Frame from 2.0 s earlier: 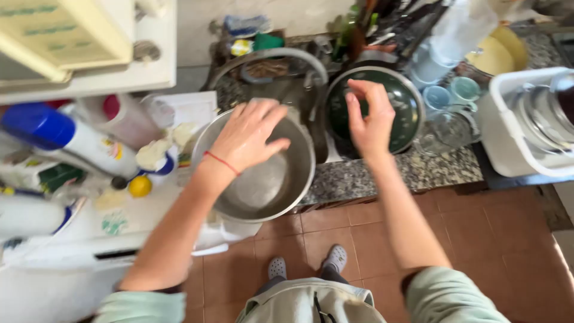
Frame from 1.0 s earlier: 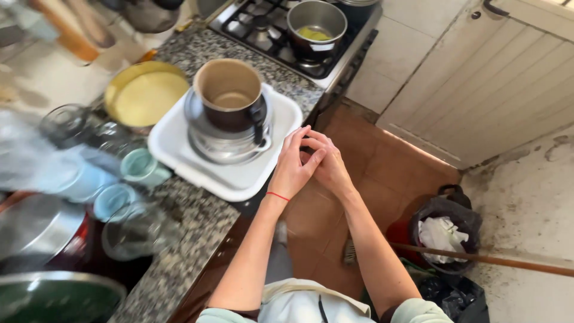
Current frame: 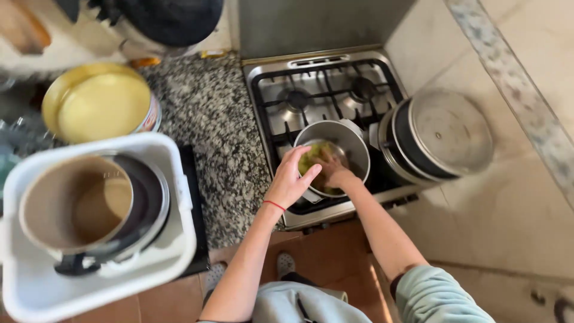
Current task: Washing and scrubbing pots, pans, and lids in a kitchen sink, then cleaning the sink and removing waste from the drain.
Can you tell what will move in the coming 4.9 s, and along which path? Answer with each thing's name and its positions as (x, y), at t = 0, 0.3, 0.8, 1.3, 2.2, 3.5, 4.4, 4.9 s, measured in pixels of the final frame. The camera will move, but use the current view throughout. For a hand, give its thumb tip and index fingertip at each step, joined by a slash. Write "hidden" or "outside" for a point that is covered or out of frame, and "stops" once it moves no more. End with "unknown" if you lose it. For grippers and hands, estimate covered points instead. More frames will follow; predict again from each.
yellow cleaning cloth: (316, 164) (324, 160) outside outside outside outside outside outside
left hand: (319, 167)/(308, 147) (303, 169)/(291, 149) outside outside outside outside outside outside
right hand: (320, 185)/(311, 155) (320, 158)/(321, 139) outside outside outside outside outside outside

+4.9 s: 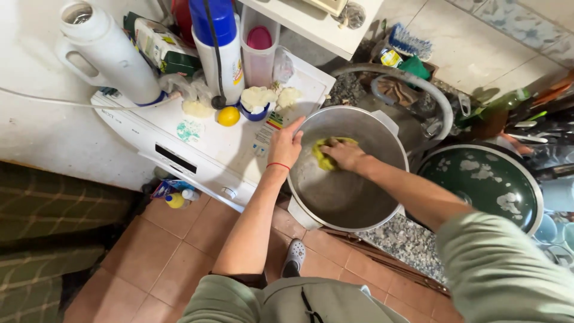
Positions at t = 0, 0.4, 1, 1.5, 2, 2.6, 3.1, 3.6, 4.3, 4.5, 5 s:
large dark green pot with metal interior: (346, 169) (347, 169) (348, 171) (359, 163) (373, 168) (513, 160) (524, 148) (546, 148) (563, 152) outside (525, 152)
yellow cleaning cloth: (330, 152) (363, 191) (388, 142) (418, 161) (444, 150) (490, 132) (463, 152) (472, 114) (473, 95) (473, 88) (474, 67)
left hand: (301, 133)/(303, 115) (301, 132)/(304, 115) (300, 133)/(304, 116) (320, 202)/(333, 176) (390, 188)/(369, 175) (468, 134)/(430, 132) (453, 130)/(421, 134) (445, 120)/(412, 127) (432, 167)/(439, 126) (441, 172)/(449, 120) (441, 129)/(435, 108)
right hand: (335, 161)/(321, 150) (365, 197)/(360, 194) (389, 167)/(394, 145) (419, 157)/(407, 149) (407, 168)/(389, 161) (482, 140)/(499, 119) (409, 175)/(448, 141) (489, 123)/(468, 111) (492, 93)/(466, 90) (520, 86)/(491, 85) (457, 85)/(476, 51)

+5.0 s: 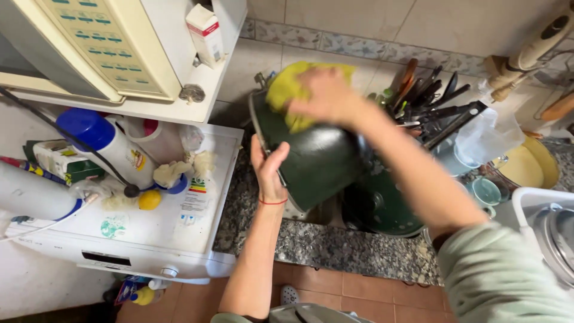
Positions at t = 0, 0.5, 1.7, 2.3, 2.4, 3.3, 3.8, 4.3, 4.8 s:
large dark green pot with metal interior: (314, 148) (304, 139) (287, 150) (276, 134) (286, 128) (276, 140) (282, 138) (268, 134) (312, 149)
yellow cleaning cloth: (300, 90) (341, 197) (351, 195) (351, 180) (356, 213) (339, 246) (252, 246) (260, 237) (270, 227)
left hand: (285, 147)/(277, 132) (261, 167)/(259, 140) (229, 185)/(229, 134) (221, 183)/(218, 120) (226, 189)/(218, 124) (232, 182)/(224, 133) (241, 189)/(226, 137) (217, 177)/(220, 132) (244, 174)/(260, 129)
right hand: (291, 108)/(300, 78) (314, 210)/(327, 190) (357, 198)/(351, 183) (333, 213)/(338, 187) (347, 226)/(349, 212) (321, 271)/(322, 243) (236, 256)/(233, 221) (230, 212)/(235, 197) (325, 202)/(325, 191)

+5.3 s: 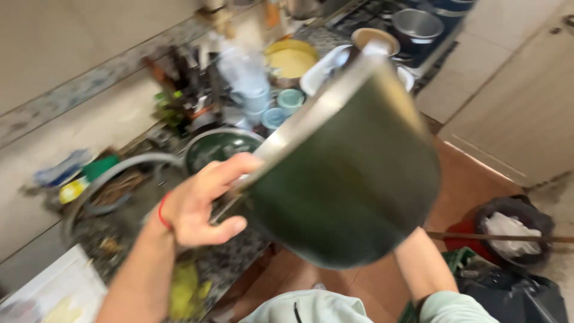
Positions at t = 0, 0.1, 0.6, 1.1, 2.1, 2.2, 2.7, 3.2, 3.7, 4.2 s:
large dark green pot with metal interior: (341, 166) (396, 160) (553, 127) (559, 32) outside outside outside outside stops
left hand: (235, 220)/(260, 164) (307, 188)/(351, 151) (482, 77)/(511, 70) outside outside outside outside outside (453, 2)/outside (458, 76)/(449, 70)
right hand: (379, 145)/(349, 132) (439, 141)/(406, 127) outside/(553, 113) outside outside outside outside outside outside (367, 54)/(348, 53)

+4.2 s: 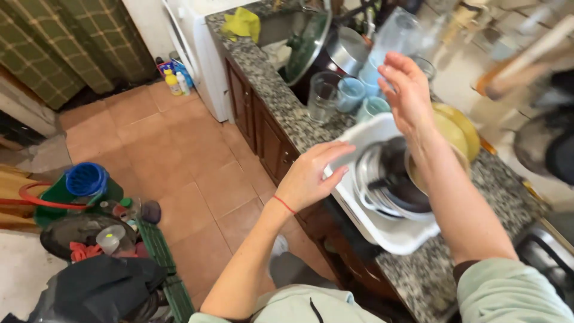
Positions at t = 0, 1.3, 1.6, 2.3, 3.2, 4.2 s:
dark green pot lid: (307, 47) (312, 53) (308, 49) (322, 52) outside outside
black frying pan: hidden (340, 31) (335, 26) outside outside outside
left hand: (345, 170)/(352, 150) (300, 50)/(296, 53) (294, 48)/(291, 51) (296, 49)/(312, 46) outside outside
right hand: (387, 68)/(390, 55) (340, 35)/(338, 42) (335, 30)/(329, 37) outside/(352, 2) outside outside

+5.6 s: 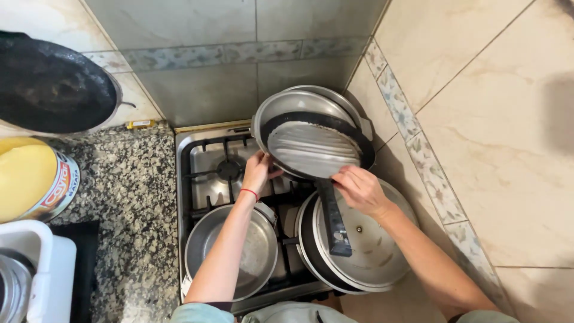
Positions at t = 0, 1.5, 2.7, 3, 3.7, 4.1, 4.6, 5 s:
left hand: (268, 152)/(277, 152) outside outside outside outside outside outside outside
right hand: (335, 186)/(335, 177) outside outside outside outside outside outside outside

